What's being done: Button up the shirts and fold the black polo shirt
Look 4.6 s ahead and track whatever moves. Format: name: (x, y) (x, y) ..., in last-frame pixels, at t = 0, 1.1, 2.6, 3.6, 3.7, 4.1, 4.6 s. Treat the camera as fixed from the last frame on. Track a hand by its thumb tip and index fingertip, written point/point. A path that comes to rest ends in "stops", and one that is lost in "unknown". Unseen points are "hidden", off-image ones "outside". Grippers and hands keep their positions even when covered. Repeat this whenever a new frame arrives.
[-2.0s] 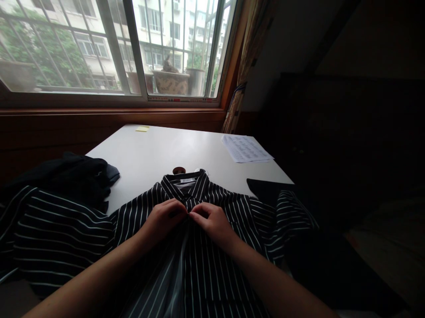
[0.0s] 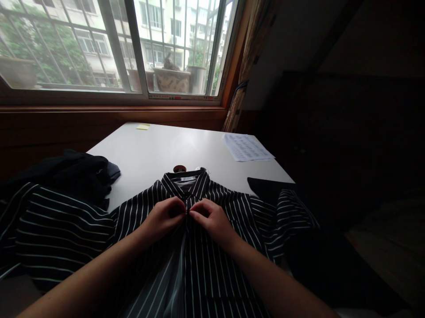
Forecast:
black shirt with white stripes: (189, 245) (186, 241) (182, 241) stops
left hand: (185, 214)/(185, 213) (176, 206)/(182, 198) (168, 224)/(171, 222) (177, 220)/(178, 218) (177, 221)/(178, 218) (177, 225)/(178, 220) (175, 222)/(180, 219)
right hand: (192, 213)/(191, 213) (189, 220)/(186, 203) (183, 240)/(188, 234) (196, 228)/(196, 231) (194, 226)/(195, 230) (185, 240)/(191, 238) (185, 238)/(193, 237)

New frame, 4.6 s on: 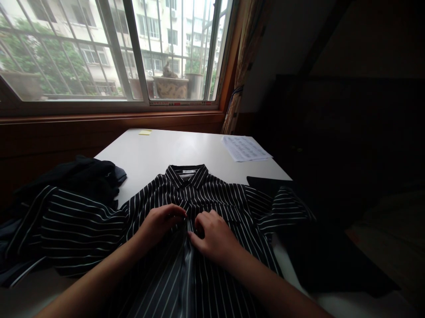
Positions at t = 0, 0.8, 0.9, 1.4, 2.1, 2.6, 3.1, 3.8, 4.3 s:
left hand: (181, 218)/(185, 215) (185, 225)/(188, 216) (185, 227)/(187, 217) (182, 225)/(189, 217) (182, 223)/(186, 215) (183, 225)/(188, 221) (183, 223)/(186, 220) (189, 225)/(190, 220) (190, 226)/(190, 226)
right hand: (191, 233)/(198, 232) (195, 230)/(198, 231) (192, 232)/(198, 231) (194, 235)/(197, 231) (196, 227)/(186, 218) (197, 225)/(192, 222) (200, 222)/(194, 223) (196, 221)/(198, 214) (194, 222)/(197, 213)

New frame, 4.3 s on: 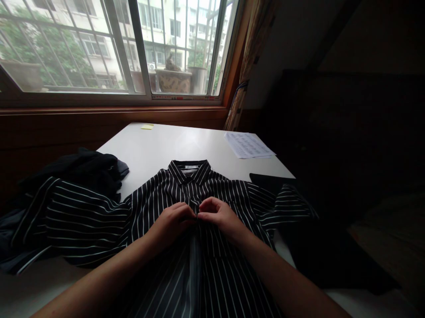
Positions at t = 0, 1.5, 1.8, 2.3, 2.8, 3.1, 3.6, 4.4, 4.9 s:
left hand: (193, 221)/(193, 221) (192, 221)/(198, 207) (191, 220)/(195, 217) (190, 218)/(192, 218) (191, 215)/(191, 217) (190, 215)/(191, 217) (190, 215)/(191, 217) (189, 217)/(192, 218) (193, 219)/(192, 220)
right hand: (198, 216)/(200, 208) (199, 213)/(198, 208) (197, 219)/(197, 209) (198, 219)/(197, 216) (197, 218)/(196, 214) (196, 218)/(196, 213) (197, 218)/(195, 212) (196, 216)/(195, 216) (198, 218)/(196, 218)

